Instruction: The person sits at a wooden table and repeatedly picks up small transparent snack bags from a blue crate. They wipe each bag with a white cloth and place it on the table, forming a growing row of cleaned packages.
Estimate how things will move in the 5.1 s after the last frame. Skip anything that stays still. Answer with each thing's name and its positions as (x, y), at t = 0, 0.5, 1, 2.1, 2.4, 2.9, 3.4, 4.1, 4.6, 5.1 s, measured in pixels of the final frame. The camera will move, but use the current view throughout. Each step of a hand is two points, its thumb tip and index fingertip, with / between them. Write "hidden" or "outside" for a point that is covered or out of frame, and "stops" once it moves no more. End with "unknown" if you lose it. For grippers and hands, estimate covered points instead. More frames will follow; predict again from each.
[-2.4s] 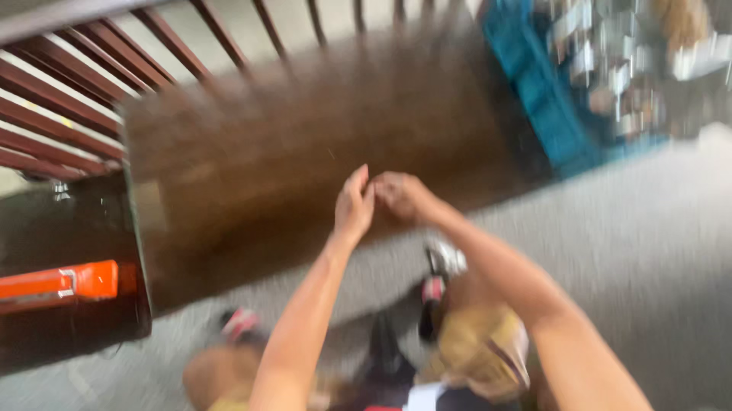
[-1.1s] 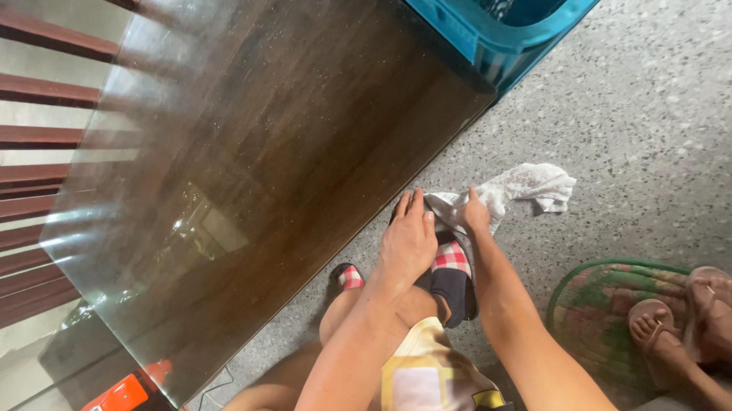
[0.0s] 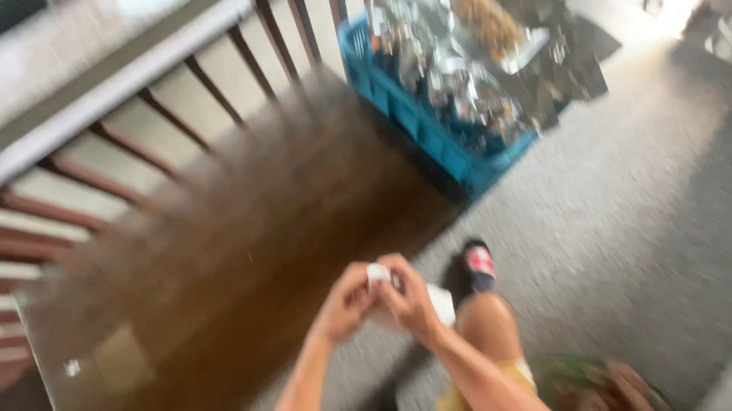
white cloth: (414, 301) (346, 286) (382, 272) (590, 141) (644, 105) (715, 40) (351, 244) (294, 265) (348, 220) (389, 204)
clear foil-backed snack bag: (494, 29) (494, 29) (494, 29) (494, 29) (476, 36) (464, 48) (297, 238) (251, 285) (299, 243) (333, 226)
left hand: (381, 281)/(384, 266) (336, 248)/(334, 245) (384, 258)/(382, 253) (465, 81)/(445, 86) (515, 95)/(501, 72) (427, 36)/(420, 65) (313, 239)/(313, 228) (254, 301)/(254, 280) (295, 252)/(299, 240) (300, 244)/(305, 231)
right hand: (377, 274)/(375, 262) (329, 243)/(331, 233) (358, 226)/(357, 217) (534, 125)/(516, 121) (584, 86)/(562, 78) (595, 59)/(582, 20) (304, 266)/(288, 218) (267, 292)/(245, 242) (307, 253)/(295, 221) (351, 233)/(341, 211)

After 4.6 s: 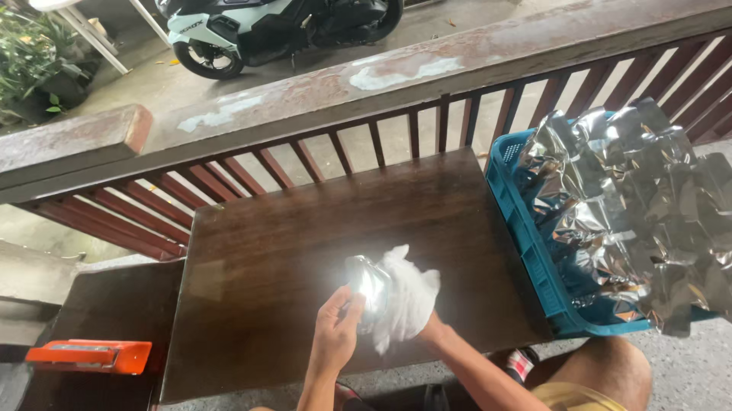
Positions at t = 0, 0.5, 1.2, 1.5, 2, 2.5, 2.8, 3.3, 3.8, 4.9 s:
white cloth: (409, 297) (445, 302) (411, 309) (429, 324) (454, 332) (453, 337) (450, 337) (448, 342) (449, 340) (433, 321)
clear foil-backed snack bag: (368, 292) (400, 293) (406, 301) (408, 304) (412, 310) (403, 327) (393, 330) (387, 337) (379, 336) (333, 343)
left hand: (363, 297)/(370, 290) (368, 294)/(377, 286) (401, 327)/(384, 313) (421, 341)/(403, 315) (406, 298)/(394, 296) (410, 301)/(406, 303) (405, 298)/(401, 305) (403, 303)/(403, 306) (405, 309)/(400, 310) (394, 313)/(392, 309)
right hand: (370, 303)/(375, 274) (410, 306)/(411, 284) (401, 328)/(399, 312) (415, 331)/(412, 318) (431, 318)/(423, 298) (434, 328)/(429, 312) (432, 333)/(427, 313) (428, 335)/(423, 313) (432, 334)/(429, 318) (421, 331)/(417, 315)

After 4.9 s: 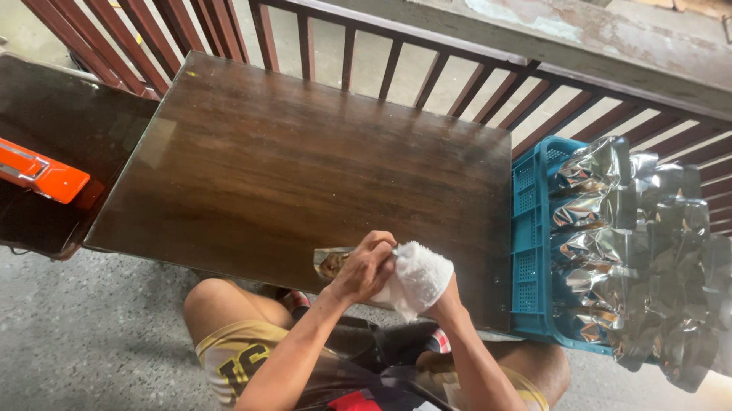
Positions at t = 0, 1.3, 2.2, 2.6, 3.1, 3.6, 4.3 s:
white cloth: (416, 277) (362, 242) (577, 297) (674, 345) (533, 258) (477, 247) (429, 292)
clear foil-backed snack bag: (339, 264) (182, 80) (258, 75) stops
clear foil-backed snack bag: hidden hidden (609, 251) (638, 247) (500, 220) (454, 201) (401, 248)
left hand: (390, 256)/(390, 252) (209, 95)/(176, 79) (619, 232)/(660, 232) (620, 226)/(617, 217) (505, 244)/(508, 226) (447, 235)/(445, 219) (423, 256)/(416, 226)
right hand: (401, 281)/(403, 267) (351, 227)/(356, 218) (532, 284)/(550, 267) (633, 324)/(665, 278) (496, 234)/(504, 216) (431, 241)/(444, 217) (415, 283)/(413, 262)

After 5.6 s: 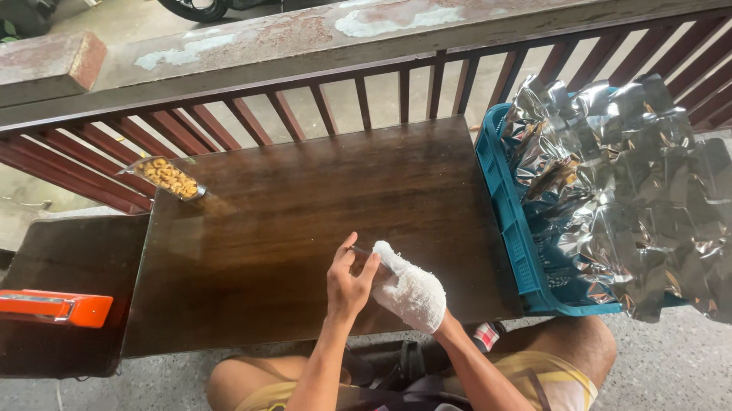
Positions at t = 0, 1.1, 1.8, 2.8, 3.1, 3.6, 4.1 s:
white cloth: (412, 292) (411, 299) (410, 301) (385, 284) (334, 274) (337, 253) (455, 224)
clear foil-backed snack bag: (371, 267) (357, 278) (342, 282) (273, 289) (230, 281) (132, 215) (169, 189)
left hand: (373, 261)/(369, 262) (377, 274)/(368, 273) (369, 275)/(366, 271) (344, 293)/(316, 268) (314, 285)/(281, 264) (178, 223)/(150, 220) (292, 205)/(297, 215)
right hand: (379, 289)/(380, 266) (384, 295)/(383, 282) (385, 300)/(385, 283) (371, 275)/(367, 265) (316, 289)/(311, 265) (320, 263)/(318, 241) (404, 244)/(424, 218)

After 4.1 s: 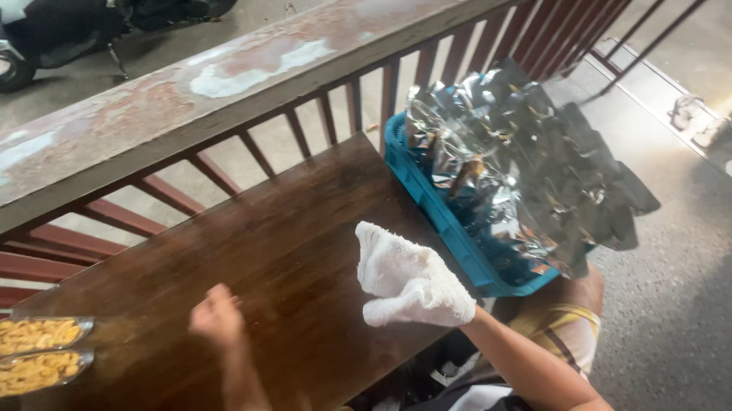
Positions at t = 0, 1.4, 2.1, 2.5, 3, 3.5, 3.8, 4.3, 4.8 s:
white cloth: (412, 280) (364, 336) (382, 297) (400, 369) (406, 299) (401, 307) (405, 311) (408, 322) (398, 333)
clear foil-backed snack bag: hidden outside (392, 376) (402, 361) (419, 404) (384, 344) (389, 346) (374, 374) outside
left hand: (217, 289)/(227, 297) (331, 327)/(320, 325) (332, 339)/(330, 313) (357, 326)/(336, 300) (376, 337)/(355, 318) (352, 311)/(330, 294) (356, 300)/(350, 299) (354, 309)/(354, 309) (353, 324)/(350, 320)
right hand: (369, 321)/(379, 287) (316, 354)/(314, 322) (364, 328)/(352, 294) (392, 365)/(367, 341) (380, 316)/(368, 304) (385, 318)/(377, 302) (383, 326)/(372, 306) (377, 335)/(367, 316) (372, 343)/(361, 332)

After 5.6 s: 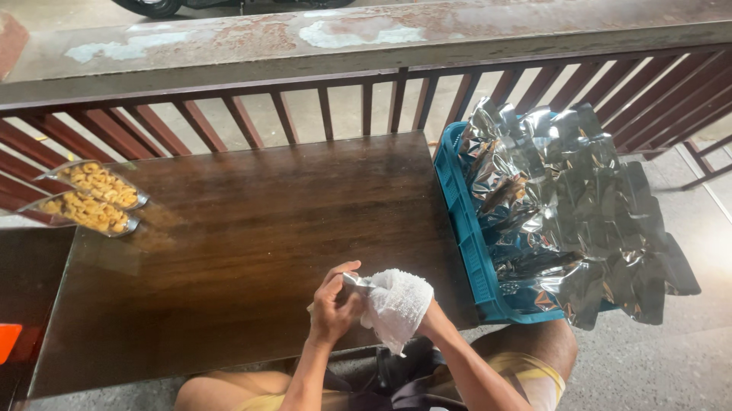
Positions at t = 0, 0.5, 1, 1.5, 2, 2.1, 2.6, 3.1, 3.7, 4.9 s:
white cloth: (396, 306) (385, 299) (349, 291) (324, 288) (480, 247) (510, 257) (562, 286) (452, 221) (392, 257) (405, 280)
clear foil-backed snack bag: (352, 292) (326, 295) (210, 319) (99, 255) (142, 227) stops
clear foil-backed snack bag: hidden hidden hidden hidden hidden (544, 163) (533, 164) (529, 229) (427, 261) (377, 286)
left hand: (360, 289)/(362, 282) (353, 291)/(350, 286) (321, 320)/(274, 292) (138, 262)/(93, 266) (305, 231)/(300, 238) (385, 223)/(376, 232) (481, 150)/(481, 149) (435, 246)/(437, 232) (381, 258)/(382, 235) (368, 293)/(353, 273)
right hand: (375, 297)/(372, 292) (365, 302)/(364, 288) (328, 297)/(319, 283) (319, 282)/(311, 265) (452, 253)/(449, 231) (476, 263)/(472, 245) (526, 263)/(537, 234) (421, 242)/(423, 218) (361, 274)/(365, 255) (371, 296)/(372, 278)

